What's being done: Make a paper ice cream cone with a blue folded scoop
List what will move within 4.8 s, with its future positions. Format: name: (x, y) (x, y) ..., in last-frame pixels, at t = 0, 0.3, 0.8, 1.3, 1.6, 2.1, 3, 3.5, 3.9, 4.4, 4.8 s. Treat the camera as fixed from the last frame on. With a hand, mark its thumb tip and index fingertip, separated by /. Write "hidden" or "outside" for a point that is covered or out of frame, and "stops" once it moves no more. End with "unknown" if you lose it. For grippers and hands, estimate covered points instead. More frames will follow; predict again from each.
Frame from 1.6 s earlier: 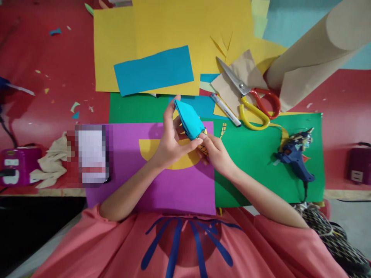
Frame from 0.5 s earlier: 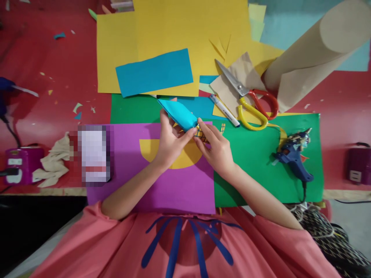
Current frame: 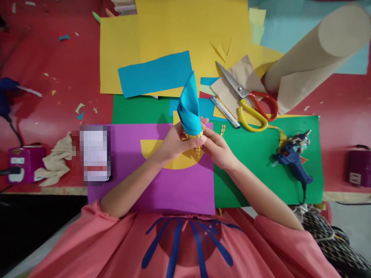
paper ice cream cone with blue scoop: (192, 120) (197, 123) (193, 131) (191, 131) (193, 128) (197, 124) (186, 140) (190, 138) (189, 141) stops
left hand: (205, 140)/(205, 124) (204, 140)/(198, 132) (203, 135)/(191, 117) (196, 126)/(191, 118) (189, 120)/(189, 113) (188, 122)/(199, 139) (191, 124)/(188, 113) (186, 122)/(187, 110) (186, 122)/(185, 113) (181, 122)/(186, 112) (185, 126)/(185, 113)
right hand: (198, 138)/(189, 135) (211, 119)/(211, 124) (201, 119)/(203, 127) (202, 118)/(205, 126) (196, 124)/(205, 121) (198, 122)/(208, 118) (195, 126)/(197, 133) (200, 123)/(201, 129) (193, 128)/(197, 131) (190, 130)/(194, 136) (192, 132)/(192, 138)

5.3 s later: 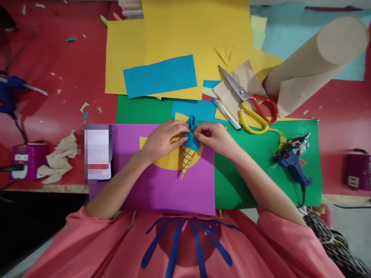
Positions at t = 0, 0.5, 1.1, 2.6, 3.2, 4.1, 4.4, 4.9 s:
paper ice cream cone with blue scoop: (190, 145) (190, 146) (188, 145) (183, 139) stops
yellow clay packet: hidden hidden hidden hidden (198, 52) (207, 103) (210, 119) (170, 105)
stack of yellow and colored paper sheets: (180, 48) (180, 48) (180, 48) (184, 33) (228, 22) (183, 19) (189, 27) (189, 27)
rounded yellow paper cutout: (171, 158) (171, 158) (171, 158) (171, 158) (171, 158) (171, 158) (171, 158) (165, 142)
left hand: (188, 138)/(191, 133) (186, 140)/(190, 134) (191, 152)/(188, 133) (190, 75)/(202, 66) (206, 15)/(214, 19) (179, 74)/(193, 69) (201, 111)/(196, 120) (158, 107)/(156, 117)
right hand: (196, 135)/(195, 140) (194, 135)/(194, 140) (197, 150)/(195, 152) (202, 86)/(197, 65) (203, 74)/(198, 55) (207, 116)/(208, 97) (210, 130)/(209, 108) (174, 171)/(167, 158)

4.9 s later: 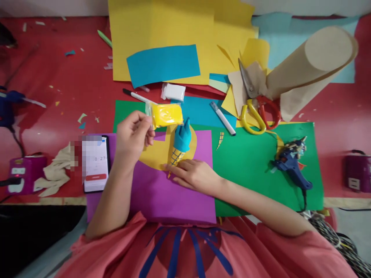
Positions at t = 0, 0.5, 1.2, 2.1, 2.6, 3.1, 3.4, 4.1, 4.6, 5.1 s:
paper ice cream cone with blue scoop: (180, 147) (178, 125) stops
yellow clay packet: (166, 115) (178, 118) (185, 141) (195, 141) (197, 147) (198, 147) (201, 142) (199, 148) (194, 149) (197, 152)
rounded yellow paper cutout: (162, 151) (158, 132) stops
left hand: (154, 118)/(152, 127) (170, 128)/(165, 137) (194, 151)/(189, 156) (205, 154)/(192, 156) (199, 151)/(194, 159) (198, 147)/(189, 153) (203, 154)/(196, 158) (207, 168)/(199, 139) (200, 152)/(197, 144) (203, 152)/(198, 146)
right hand: (173, 180)/(165, 166) (195, 136)/(191, 132) (193, 145)/(198, 152) (199, 145)/(204, 153) (199, 146)/(202, 155) (200, 146)/(203, 154) (201, 146)/(205, 157) (205, 144)/(208, 154) (206, 149)/(206, 149) (199, 157)/(198, 157)

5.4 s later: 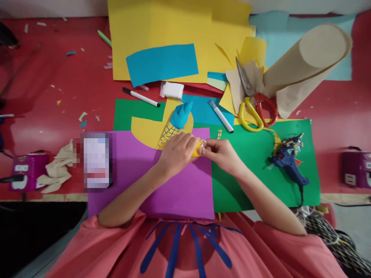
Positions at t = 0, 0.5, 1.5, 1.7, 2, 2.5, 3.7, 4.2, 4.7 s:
yellow clay packet: (197, 148) (193, 148) (192, 150) (193, 150) (192, 153) (133, 124) (119, 108) stops
left hand: (201, 149)/(197, 143) (200, 151)/(194, 142) (200, 152)/(194, 148) (199, 151)/(195, 148) (198, 153)/(195, 151) (151, 131)/(137, 114) (185, 124)/(206, 116) (181, 130)/(199, 120) (195, 135)/(209, 128)
right hand: (195, 150)/(205, 157) (203, 150)/(201, 145) (199, 154)/(195, 148) (197, 154)/(192, 148) (197, 154)/(193, 152) (235, 131)/(231, 128) (176, 163)/(176, 117) (167, 179)/(163, 134) (176, 151)/(176, 115)

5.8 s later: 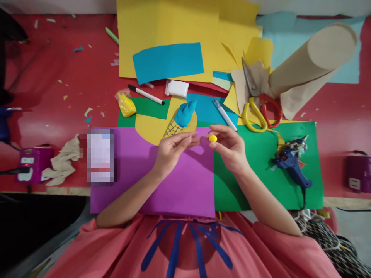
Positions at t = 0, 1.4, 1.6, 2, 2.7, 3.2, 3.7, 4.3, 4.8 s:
paper ice cream cone with blue scoop: (181, 120) (195, 125) (199, 128) (193, 132) (197, 136) stops
small yellow clay ball: (213, 138) (207, 139) (211, 141) (211, 140) (206, 100) (204, 102) (203, 103) stops
left hand: (191, 135)/(195, 133) (194, 142)/(187, 122) (196, 146)/(192, 132) (198, 146)/(193, 136) (201, 155)/(196, 132) stops
right hand: (208, 144)/(208, 130) (207, 136)/(199, 140) (212, 136)/(204, 145) (209, 136)/(205, 144) (206, 93)/(201, 95) (205, 95)/(201, 98) (202, 98)/(200, 99) (201, 99)/(198, 101) (208, 92)/(199, 94)

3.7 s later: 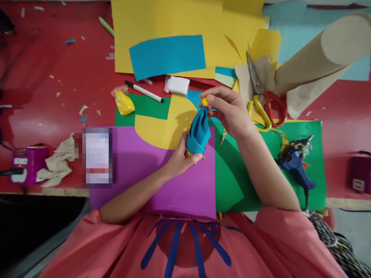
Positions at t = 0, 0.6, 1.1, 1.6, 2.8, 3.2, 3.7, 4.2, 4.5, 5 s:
paper ice cream cone with blue scoop: (198, 137) (197, 136) (197, 136) (195, 136) (164, 127) (158, 122) (155, 124) stops
small yellow clay ball: (205, 102) (203, 104) (203, 103) (201, 102) (164, 94) (165, 94) (169, 97) stops
white clay packet: (178, 85) (178, 85) (178, 85) (178, 85) (176, 85) (195, 99) (202, 130) (198, 127) (198, 125) (198, 131)
left hand: (203, 154)/(197, 131) (203, 153)/(197, 131) (202, 153)/(195, 131) (201, 151)/(194, 131) (170, 136)/(158, 115) (163, 133)/(150, 110) (191, 141)/(187, 140) (191, 133)/(190, 139) (185, 126)/(182, 140) (192, 134)/(188, 142)
right hand: (205, 96)/(202, 97) (203, 97)/(200, 100) (211, 90)/(201, 91) (203, 98)/(199, 90) (175, 94)/(179, 80) (195, 109)/(197, 96) (206, 140)/(204, 123) (204, 140)/(197, 124) (201, 132)/(195, 118) (204, 142)/(198, 125)

